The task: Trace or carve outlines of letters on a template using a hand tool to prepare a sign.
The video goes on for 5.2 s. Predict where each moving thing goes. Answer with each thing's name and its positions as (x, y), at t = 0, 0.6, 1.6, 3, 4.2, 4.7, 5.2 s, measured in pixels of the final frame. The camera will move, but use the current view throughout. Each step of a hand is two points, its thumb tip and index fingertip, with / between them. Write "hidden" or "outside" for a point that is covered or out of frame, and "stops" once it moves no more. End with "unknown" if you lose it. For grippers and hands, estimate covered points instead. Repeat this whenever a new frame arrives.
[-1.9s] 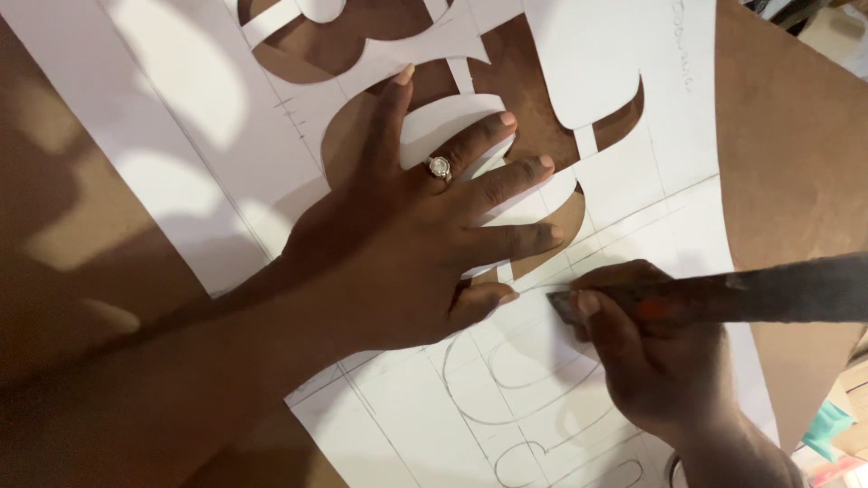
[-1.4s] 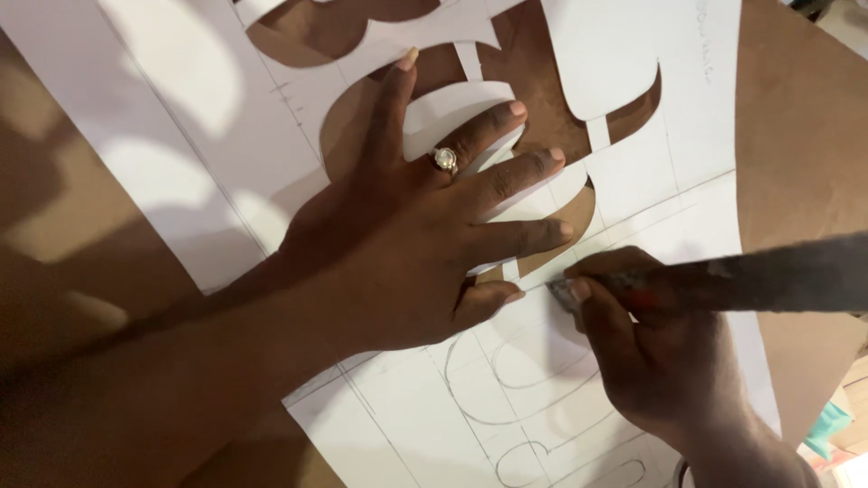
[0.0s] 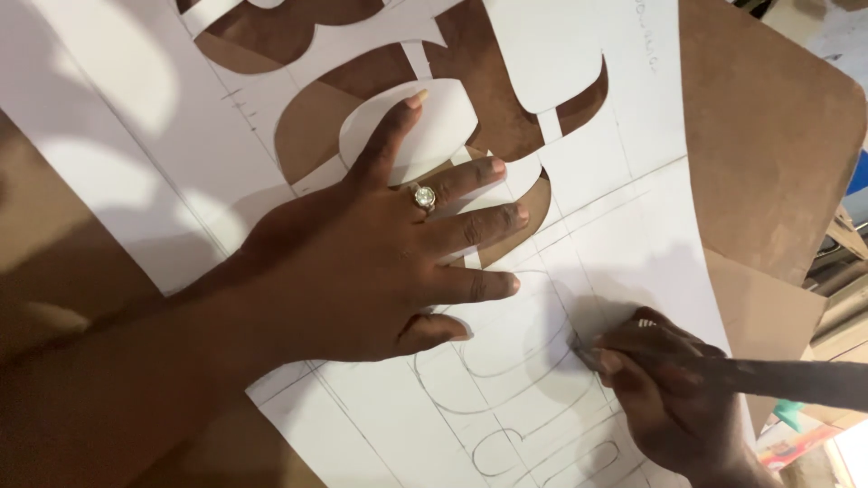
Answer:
long dark metal cutting blade: (719, 374) (713, 350) (722, 380) (692, 366) (555, 445) stops
left hand: (470, 349)/(512, 287) (470, 345)/(513, 279) (476, 347)/(514, 278) (482, 342)/(524, 274) (481, 347)/(523, 277) (486, 342)/(531, 275) (484, 347)/(529, 280)
right hand: (611, 351)/(599, 355) (592, 346)/(585, 340) (599, 366)/(593, 367) (587, 375)/(574, 367) (561, 436)/(578, 425) unknown

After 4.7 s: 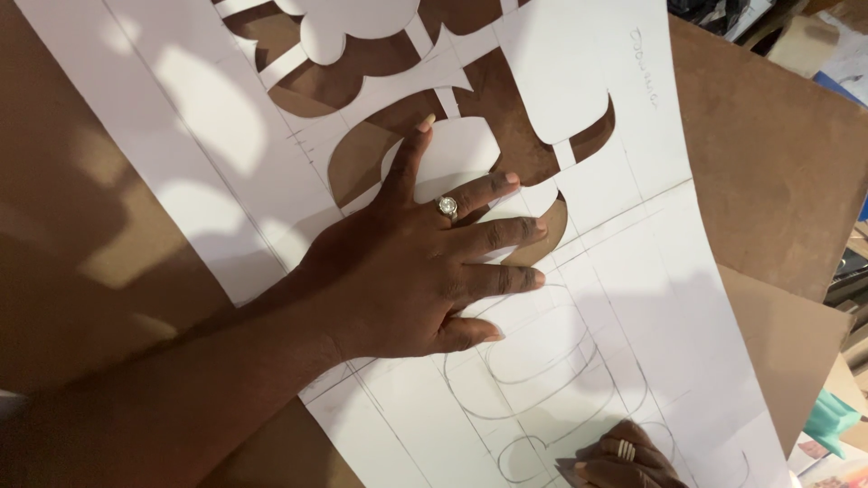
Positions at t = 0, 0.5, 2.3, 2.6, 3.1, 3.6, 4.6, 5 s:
long dark metal cutting blade: (572, 470) (571, 472) (604, 484) outside outside outside outside (722, 483)

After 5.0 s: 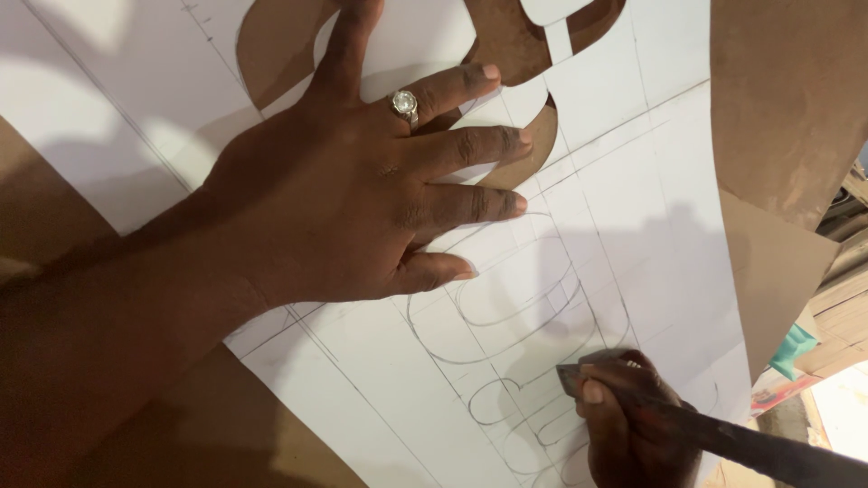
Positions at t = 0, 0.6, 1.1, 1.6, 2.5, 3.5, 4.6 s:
long dark metal cutting blade: (698, 431) (700, 433) (698, 434) (695, 438) (703, 440) (708, 433) (723, 433)
left hand: (468, 279)/(516, 202) (459, 284)/(506, 202) (457, 286)/(509, 202) (458, 292)/(506, 206) stops
right hand: (594, 382)/(587, 372) (590, 384)/(583, 374) (587, 391)/(582, 379) (596, 396)/(592, 382) (603, 394)/(595, 384) (586, 400)/(578, 394) (605, 392)/(598, 382)

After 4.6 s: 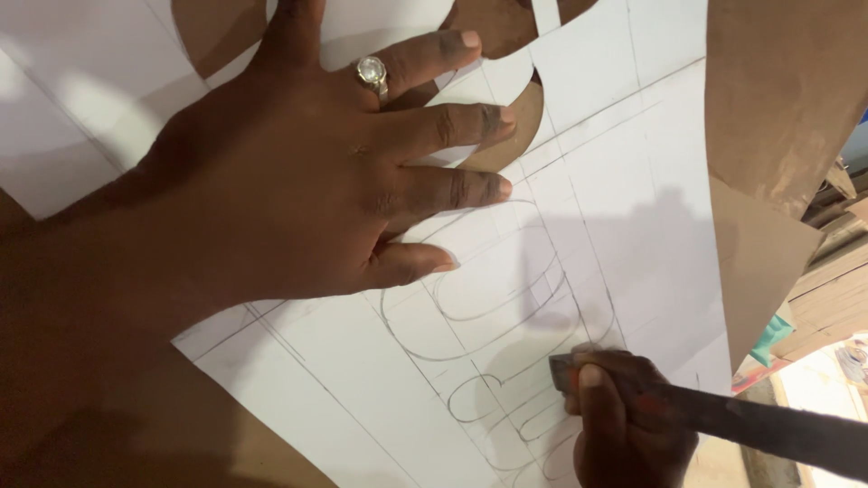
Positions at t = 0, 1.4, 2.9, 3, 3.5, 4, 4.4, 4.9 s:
long dark metal cutting blade: (705, 412) (710, 414) (747, 444) (743, 443) (786, 356) (789, 314) (789, 309) (796, 273)
left hand: (433, 270)/(487, 180) (440, 271)/(492, 182) (446, 260)/(499, 182) stops
right hand: (591, 372)/(583, 362) (590, 367)/(586, 359) (632, 386)/(626, 374) (631, 379)/(622, 368) (645, 302)/(624, 299) (646, 267)/(626, 267) (645, 263)/(624, 263) (640, 253)/(620, 263)

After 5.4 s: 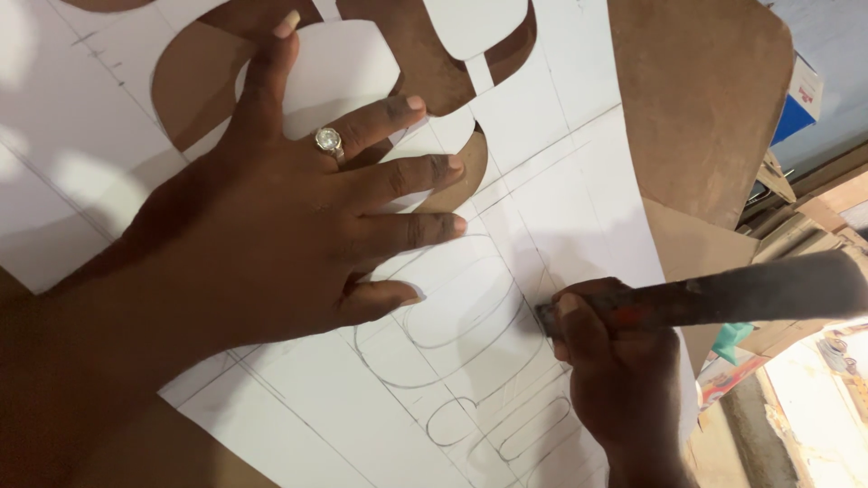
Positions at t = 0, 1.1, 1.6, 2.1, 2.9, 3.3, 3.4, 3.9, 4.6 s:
long dark metal cutting blade: (692, 302) (709, 309) (710, 286) (699, 319) (705, 368) (700, 244) (697, 206) (675, 180) (673, 135)
right hand: (569, 302)/(557, 313) (591, 284)/(578, 284) (592, 276)/(579, 286) (578, 312)/(564, 322) (600, 328)/(594, 318) (570, 228)/(565, 226) (560, 207)/(559, 204) (546, 189)/(550, 184) (545, 183)/(544, 185)

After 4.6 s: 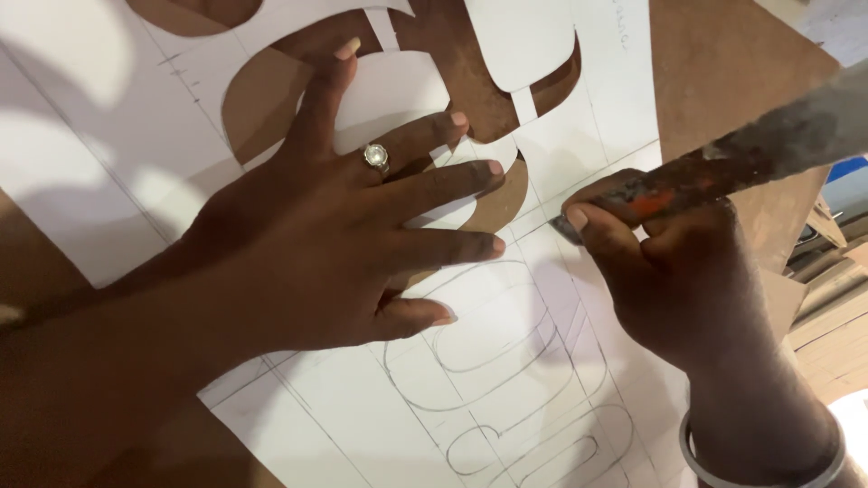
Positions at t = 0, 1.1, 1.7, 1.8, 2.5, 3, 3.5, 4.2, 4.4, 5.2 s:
long dark metal cutting blade: (712, 174) (699, 191) (700, 208) (701, 214) (708, 256) (716, 261) (666, 218) (646, 177) (650, 186) (666, 208)
left hand: (445, 328)/(492, 244) (438, 328)/(475, 246) (431, 325)/(472, 243) (429, 325)/(470, 246) (429, 322)/(474, 243) (431, 323)/(468, 242) (432, 325)/(475, 237) (433, 318)/(471, 244) (432, 319)/(470, 244) (435, 316)/(467, 237)
right hand: (579, 213)/(578, 216) (569, 239)/(572, 241) (575, 256)/(576, 263) (578, 261)/(578, 267) (593, 288)/(589, 289) (610, 280)/(606, 281) (542, 235)/(536, 239) (528, 244)/(536, 252) (535, 254)/(537, 257) (534, 235)/(531, 241)

